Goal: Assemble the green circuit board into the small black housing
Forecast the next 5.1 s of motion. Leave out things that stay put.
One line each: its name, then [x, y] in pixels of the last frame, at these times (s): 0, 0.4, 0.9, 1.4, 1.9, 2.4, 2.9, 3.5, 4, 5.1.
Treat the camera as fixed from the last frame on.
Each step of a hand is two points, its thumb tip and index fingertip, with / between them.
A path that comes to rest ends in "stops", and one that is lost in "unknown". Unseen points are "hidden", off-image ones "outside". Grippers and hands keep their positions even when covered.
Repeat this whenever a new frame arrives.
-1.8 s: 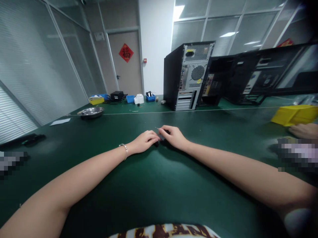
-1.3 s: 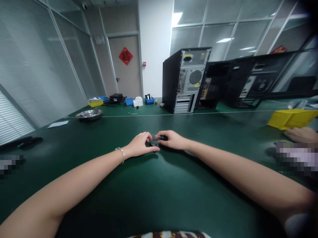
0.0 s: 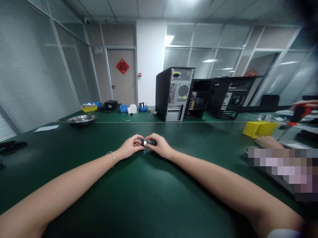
left hand: [145, 149]/[144, 141] [144, 148]/[144, 141] [144, 143]/[143, 138] [142, 141]/[143, 136] [141, 139]/[144, 135] [143, 141]/[146, 138] [144, 142]/[144, 140] [143, 143]/[146, 141] [144, 143]/[146, 141] [141, 138]/[145, 137]
right hand: [145, 144]/[145, 142] [145, 145]/[143, 141] [144, 146]/[141, 140] [145, 142]/[143, 139] [145, 140]/[144, 140] [148, 138]/[147, 143] [146, 141]/[146, 145] stops

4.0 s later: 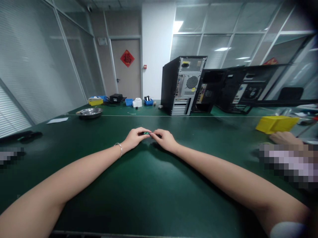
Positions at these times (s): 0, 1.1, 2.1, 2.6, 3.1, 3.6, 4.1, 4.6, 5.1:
small black housing: [146, 133] [147, 133] [147, 132] [148, 134] [149, 134] [149, 134] [150, 143] [150, 142] [146, 139]
green circuit board: [147, 134] [147, 133] [147, 132] [148, 133] hidden hidden hidden hidden [152, 141]
left hand: [150, 136]/[151, 133] [146, 131]/[150, 130] [149, 132]/[148, 129] [150, 134]/[149, 131] [150, 133]/[149, 131] [150, 133]/[149, 130] [153, 141]/[153, 142] [152, 138]/[152, 140] [149, 143]/[150, 137]
right hand: [151, 134]/[151, 138] [151, 134]/[150, 138] [153, 134]/[151, 136] [153, 135]/[151, 137] [153, 134]/[151, 137] [153, 134]/[151, 137] [154, 133]/[152, 135] [154, 133]/[152, 135] [155, 142]/[148, 131]

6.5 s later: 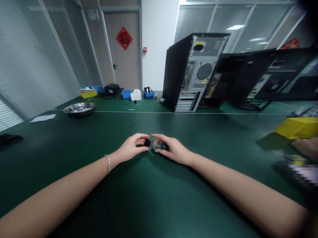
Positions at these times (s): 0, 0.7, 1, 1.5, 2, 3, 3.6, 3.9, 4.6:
green circuit board: [156, 149] [154, 142] [153, 142] [153, 141] [149, 139] [147, 140] stops
small black-and-green screwdriver: [161, 146] [164, 142] [162, 143] [162, 143] [163, 143] [157, 140] stops
left hand: [149, 149]/[150, 138] [153, 150]/[155, 139] [154, 149]/[155, 139] [155, 148]/[154, 138] [150, 140]/[152, 132] [147, 137]/[151, 137] [149, 142]/[152, 139] stops
right hand: [156, 150]/[151, 136] [157, 144]/[154, 131] [155, 144]/[153, 132] [156, 143]/[151, 133] [156, 142]/[150, 133] [159, 138]/[153, 142] [156, 143]/[151, 145] [155, 142]/[151, 144] [157, 141]/[153, 140]

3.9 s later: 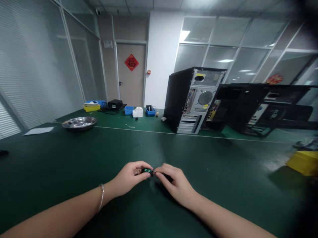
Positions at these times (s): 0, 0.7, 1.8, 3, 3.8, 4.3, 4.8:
small black housing: [149, 172] [148, 172] [150, 173] [148, 173] [151, 172] [150, 161] [151, 168]
green circuit board: [147, 171] [147, 170] [149, 171] [148, 173] [150, 170] [149, 163] [152, 169]
left hand: [151, 175]/[153, 170] [150, 174]/[153, 170] [152, 176]/[155, 171] [151, 177]/[155, 173] [154, 174]/[156, 169] [148, 165]/[151, 160] [150, 167]/[154, 167]
right hand: [158, 174]/[152, 176] [160, 172]/[155, 171] [159, 175]/[155, 174] [160, 177]/[154, 177] [161, 176]/[155, 174] [161, 175]/[156, 173] [162, 173]/[157, 172]

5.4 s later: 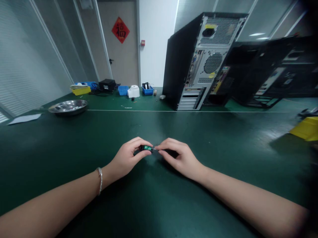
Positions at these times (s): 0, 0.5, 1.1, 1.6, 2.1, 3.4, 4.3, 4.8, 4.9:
small black housing: [148, 149] [149, 151] [150, 150] [153, 166] [152, 164] [151, 158] [152, 153] stops
green circuit board: [148, 148] [148, 149] [148, 148] [153, 155] [157, 163] hidden [157, 153] stops
small black-and-green screwdriver: [161, 151] [161, 151] [162, 150] [161, 148] [164, 150] [161, 156] [169, 153] stops
left hand: [151, 151]/[153, 148] [152, 152]/[154, 147] [151, 151]/[153, 145] [155, 162]/[160, 167] [162, 177]/[154, 160] [155, 166]/[155, 156] [157, 163]/[156, 149] stops
right hand: [160, 151]/[154, 151] [160, 153]/[154, 151] [160, 151]/[154, 150] [162, 149]/[156, 148] [164, 156]/[153, 147] [158, 164]/[150, 145] [160, 157]/[160, 132] [159, 157]/[157, 136] [159, 156]/[156, 137]

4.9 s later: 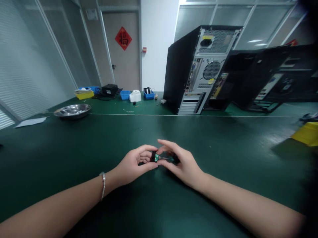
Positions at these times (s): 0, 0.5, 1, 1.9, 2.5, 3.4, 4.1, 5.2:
green circuit board: [157, 157] [152, 158] [151, 157] [150, 151] [150, 153] stops
small black-and-green screwdriver: [169, 159] [169, 158] [169, 157] [164, 154] [163, 155] stops
left hand: [158, 165]/[159, 151] [153, 163]/[158, 153] [152, 165]/[156, 154] [149, 149]/[154, 149] [153, 157]/[155, 151] [153, 157]/[156, 152] [150, 153]/[156, 148] [153, 156]/[156, 151]
right hand: [160, 160]/[158, 142] [161, 159]/[156, 147] [160, 158]/[156, 151] [162, 154]/[156, 154] [161, 155]/[155, 156] stops

